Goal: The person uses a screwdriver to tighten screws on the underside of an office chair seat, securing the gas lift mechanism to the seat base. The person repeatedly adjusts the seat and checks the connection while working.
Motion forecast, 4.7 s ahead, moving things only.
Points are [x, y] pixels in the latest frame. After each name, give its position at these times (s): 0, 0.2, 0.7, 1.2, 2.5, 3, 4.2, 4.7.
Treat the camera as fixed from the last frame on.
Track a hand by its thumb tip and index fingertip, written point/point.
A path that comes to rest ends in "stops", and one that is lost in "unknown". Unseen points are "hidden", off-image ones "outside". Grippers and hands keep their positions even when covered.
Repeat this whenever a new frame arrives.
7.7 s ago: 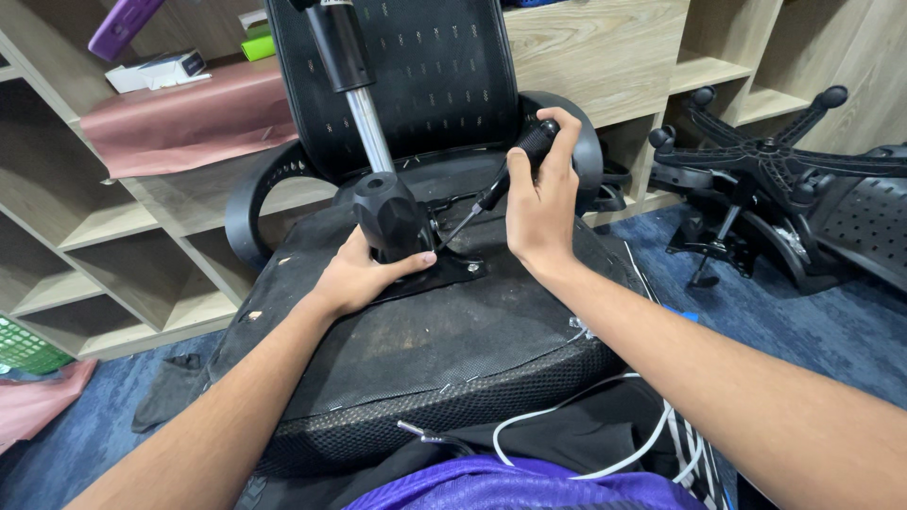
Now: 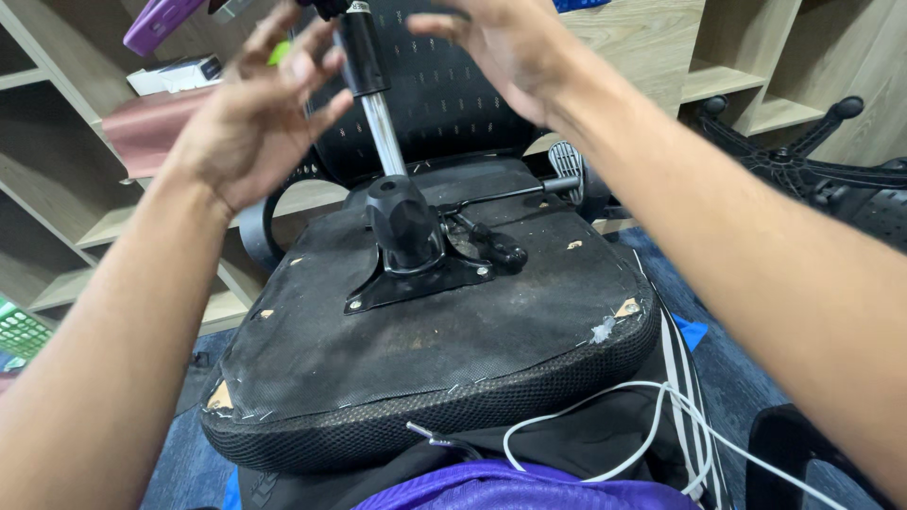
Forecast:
black-handled screwdriver: [489, 244] [489, 244] [484, 237] [516, 220] [533, 199] [529, 198] [529, 207] [526, 196]
left hand: [303, 78]/[293, 8] [362, 179]/[336, 98] [437, 249]/[405, 203] [438, 265]/[399, 220] [443, 264]/[402, 234] [441, 263]/[404, 236] stops
right hand: outside [505, 31]/[504, 51] [469, 254]/[481, 227] [510, 219]/[524, 206] [548, 160]/[578, 147] [553, 167]/[564, 146] [553, 152]/[564, 156] [559, 161]/[555, 144]

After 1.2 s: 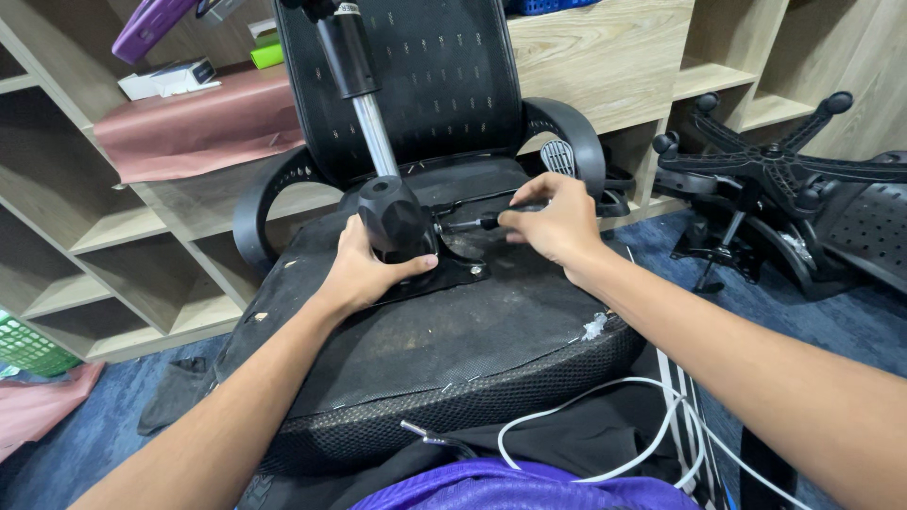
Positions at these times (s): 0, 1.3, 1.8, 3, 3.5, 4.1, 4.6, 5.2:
black-handled screwdriver: [507, 217] [524, 196] [520, 195] [519, 204] [516, 193] stops
left hand: [430, 263]/[391, 218] [435, 262]/[394, 232] [434, 261]/[396, 234] stops
right hand: [502, 217]/[516, 203] [539, 156]/[569, 143] [544, 164]/[555, 143] [543, 148]/[555, 152] [549, 157]/[546, 141] [545, 155]/[555, 132] [534, 153]/[545, 143] [527, 159]/[538, 146]

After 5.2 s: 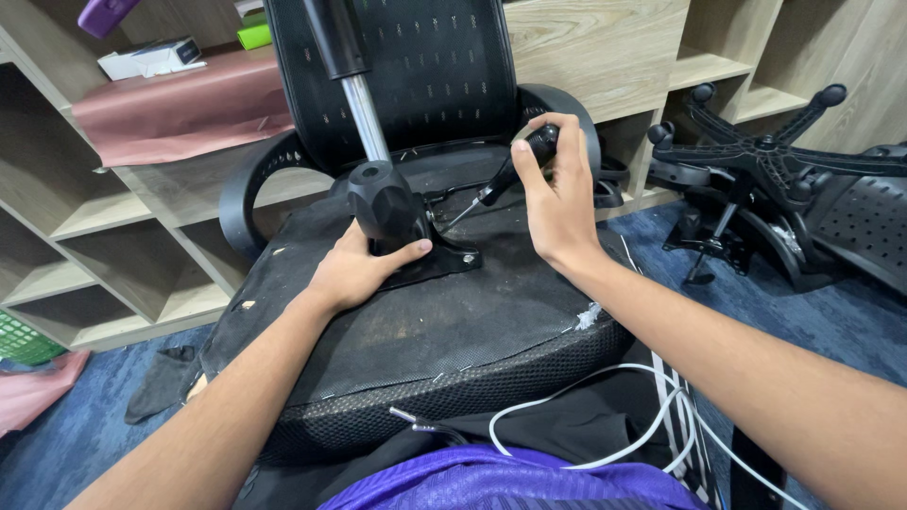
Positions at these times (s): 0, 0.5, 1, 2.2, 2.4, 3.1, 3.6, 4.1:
right hand: [521, 141]/[533, 128] [533, 155]/[539, 120] [527, 141]/[542, 110] [516, 142]/[527, 131] [517, 142]/[542, 103] [517, 142]/[532, 128] [521, 149]/[530, 135] [531, 148]/[551, 111]

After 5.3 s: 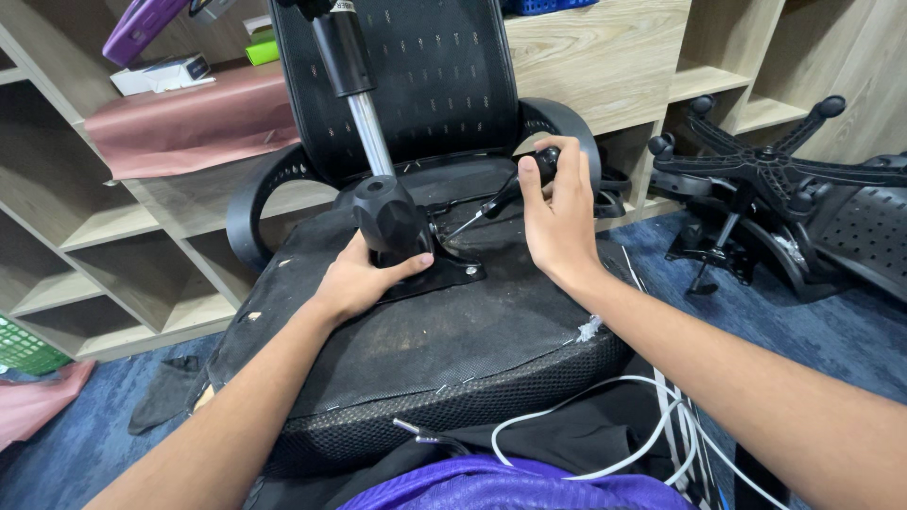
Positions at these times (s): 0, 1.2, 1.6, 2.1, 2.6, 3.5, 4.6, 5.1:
phone in purple case: [145, 25] [126, 2] [137, 4] [151, 6] [165, 8] [128, 11] [169, 15] [170, 27]
left hand: [426, 261]/[396, 234] [78, 25]/outside [85, 11]/outside [106, 11]/outside [111, 18]/outside [137, 4]/outside [164, 9]/outside [309, 189]/[364, 204]

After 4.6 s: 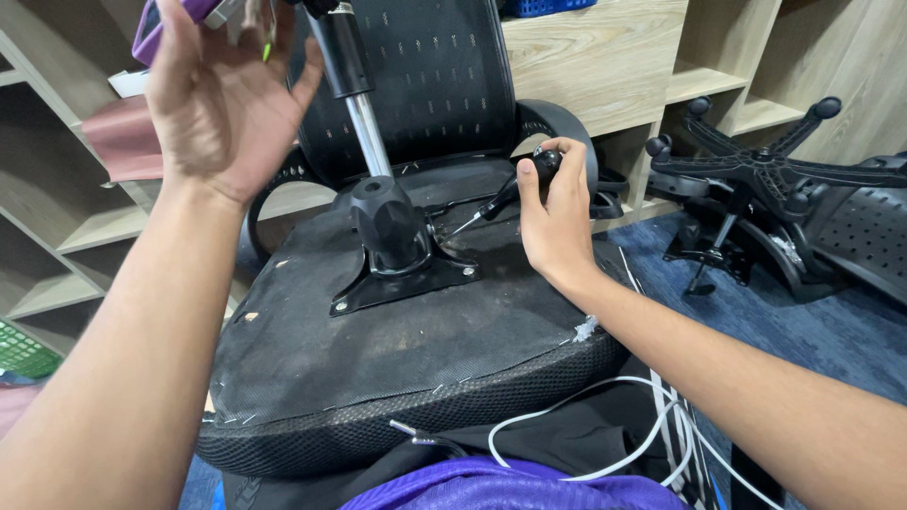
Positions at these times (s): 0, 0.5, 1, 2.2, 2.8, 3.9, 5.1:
black-handled screwdriver: [505, 194] [506, 197] [499, 190] [498, 191] [499, 190] [498, 192] [476, 188]
phone in purple case: [167, 24] [168, 35] [168, 35] [164, 28] [140, 25] [159, 32] [159, 32]
left hand: [162, 19]/outside [306, 194]/[361, 209] [421, 272]/[400, 235] [124, 39]/outside [116, 34]/[242, 9] [374, 222]/[352, 151] [420, 258]/[403, 250]
right hand: [524, 158]/[547, 149] [532, 168]/[540, 153] [523, 164]/[539, 134] [516, 159]/[535, 144] [514, 155]/[534, 142] [525, 167]/[539, 135] [493, 173]/[509, 120]

